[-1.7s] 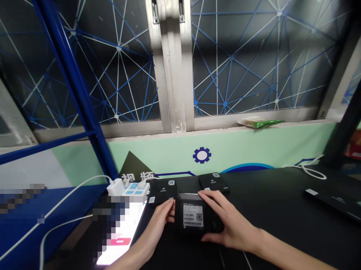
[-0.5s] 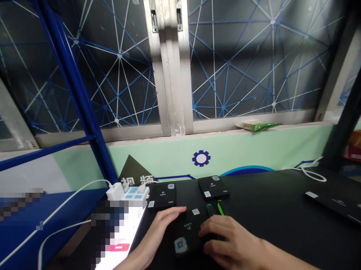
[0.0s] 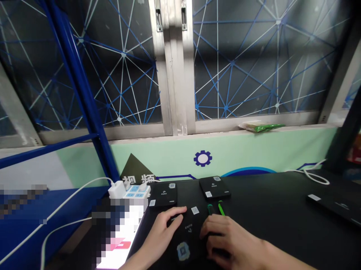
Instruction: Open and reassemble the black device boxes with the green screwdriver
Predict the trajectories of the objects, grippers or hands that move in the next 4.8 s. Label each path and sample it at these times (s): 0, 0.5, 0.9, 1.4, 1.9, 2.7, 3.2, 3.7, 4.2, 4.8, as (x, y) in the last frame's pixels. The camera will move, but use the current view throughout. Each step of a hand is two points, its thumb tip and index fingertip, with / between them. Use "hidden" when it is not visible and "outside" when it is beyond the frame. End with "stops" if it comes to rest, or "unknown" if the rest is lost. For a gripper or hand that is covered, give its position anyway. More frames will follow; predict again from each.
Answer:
black device box: (190, 232) (190, 236) (191, 235) (190, 232) (191, 230) (192, 207) (191, 199) (190, 192) stops
left hand: (182, 215)/(187, 210) (184, 226)/(189, 204) (188, 233)/(186, 214) (187, 221)/(179, 208) (178, 213)/(178, 200) (184, 222)/(179, 198) (181, 221)/(179, 199) (181, 220)/(184, 198) stops
right hand: (212, 254)/(212, 259) (212, 264)/(216, 253) (209, 256)/(215, 243) (209, 223)/(218, 232) outside/(189, 231) (207, 224)/(193, 212) (200, 227)/(192, 213) (200, 214)/(191, 203) (200, 207)/(191, 200) (209, 190)/(205, 182)

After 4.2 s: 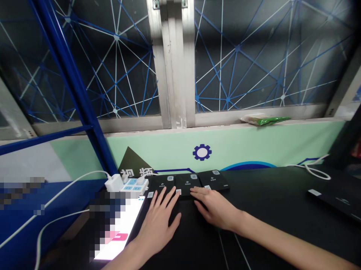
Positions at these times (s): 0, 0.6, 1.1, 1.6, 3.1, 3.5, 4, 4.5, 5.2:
black device box: (214, 181) (213, 182) (212, 184) (211, 183) (189, 245) (190, 241) (191, 237) (191, 233) (193, 229)
left hand: (179, 213)/(182, 192) (180, 213)/(182, 191) (180, 212)/(182, 191) (179, 213)/(182, 191) (164, 207)/(176, 192) (166, 206)/(176, 192) (167, 208)/(176, 192) (167, 208)/(176, 192) (187, 235)/(186, 207)
right hand: (197, 202)/(188, 194) (207, 185)/(203, 176) (205, 196)/(202, 174) (208, 197)/(202, 175) outside/(173, 226) outside/(173, 223) outside/(174, 219) outside/(177, 214) (211, 202)/(212, 207)

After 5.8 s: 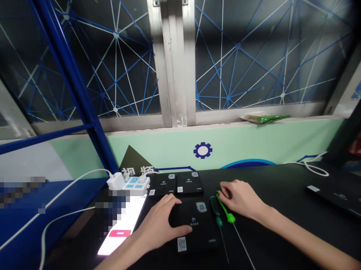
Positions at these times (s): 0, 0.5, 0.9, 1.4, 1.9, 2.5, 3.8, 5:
black device box: (195, 224) (193, 217) (193, 212) (192, 220) (189, 225) stops
bright green and black screwdriver: (230, 217) (230, 217) (230, 217) (230, 217) (230, 217) (229, 217) (209, 182) (197, 187)
left hand: (191, 229)/(183, 207) (184, 213)/(185, 196) (167, 188)/(179, 189) (170, 191)/(182, 195) (169, 195)/(181, 195) (181, 210)/(185, 204) stops
right hand: (222, 192)/(230, 199) (207, 215)/(201, 191) (209, 211)/(205, 191) (214, 233)/(206, 228) (211, 251)/(205, 249) (225, 205)/(238, 211) (208, 185)/(206, 184) (197, 200)/(195, 204)

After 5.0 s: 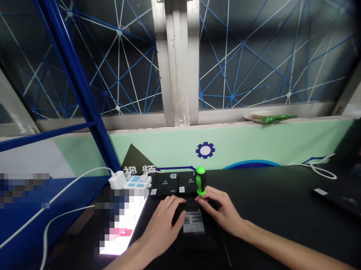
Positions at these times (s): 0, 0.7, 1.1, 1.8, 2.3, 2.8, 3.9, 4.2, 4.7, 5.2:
bright green and black screwdriver: (201, 188) (206, 184) (202, 183) (211, 184) (206, 181) (201, 182) (221, 180) (224, 197) (233, 214) (231, 216)
left hand: (184, 211)/(188, 205) (183, 211)/(187, 205) (183, 211)/(187, 205) (184, 211)/(188, 205) (184, 211)/(188, 206) (183, 211)/(188, 206) (184, 211)/(188, 205) (184, 212)/(188, 205) (184, 213)/(189, 203) (184, 213)/(194, 199)
right hand: (200, 201)/(198, 205) (199, 198)/(200, 202) (202, 197)/(199, 204) (199, 199)/(198, 202) (199, 197)/(196, 200) (199, 198)/(196, 201) (208, 191)/(204, 194) (207, 194)/(207, 205) (211, 200)/(207, 217) (209, 204)/(205, 219)

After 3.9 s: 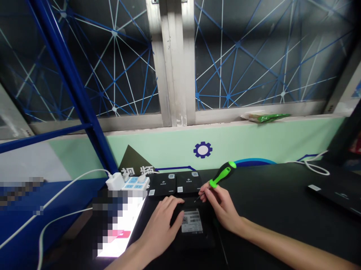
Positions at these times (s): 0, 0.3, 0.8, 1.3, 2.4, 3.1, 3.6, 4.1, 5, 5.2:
black device box: (193, 224) (193, 224) (193, 224) (193, 224) (191, 236) (193, 232) stops
bright green and black screwdriver: (217, 179) (221, 195) (229, 212) (227, 214) (237, 210) (236, 189) (219, 179) (205, 185) (202, 189) (201, 191)
left hand: (182, 211)/(186, 205) (182, 212)/(186, 205) (182, 213)/(187, 203) (182, 213)/(192, 199) (186, 214)/(184, 204) (183, 212)/(178, 213) stops
right hand: (206, 190)/(201, 194) (204, 194)/(204, 205) (208, 199)/(205, 216) (206, 203)/(202, 219) (217, 194)/(210, 214) (216, 181)/(220, 203) (199, 181)/(213, 201) (188, 188)/(196, 200) (201, 203)/(201, 209) (199, 207)/(199, 211)

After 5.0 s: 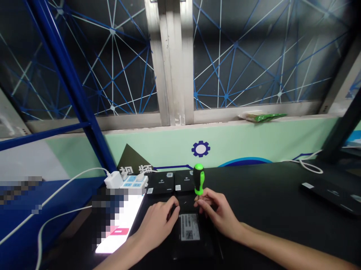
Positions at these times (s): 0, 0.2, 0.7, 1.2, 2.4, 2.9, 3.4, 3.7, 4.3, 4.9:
bright green and black screwdriver: (199, 187) (198, 189) (201, 187) (202, 187) (201, 185) (205, 185) (213, 185) (221, 189) (219, 202) (223, 208)
left hand: (177, 206)/(178, 211) (177, 207)/(178, 211) (177, 206)/(178, 209) (177, 207)/(179, 209) (178, 207)/(179, 210) (178, 208)/(179, 211) (178, 207)/(179, 212) (181, 209)/(180, 211) (182, 210)/(187, 200) (183, 210)/(188, 204)
right hand: (198, 201)/(198, 206) (196, 204)/(196, 208) (195, 205)/(198, 206) (194, 206)/(198, 205) (196, 201)/(200, 204) (195, 202)/(198, 202) (205, 197)/(199, 199) (208, 193)/(202, 202) (200, 199)/(201, 213) (202, 198)/(203, 218)

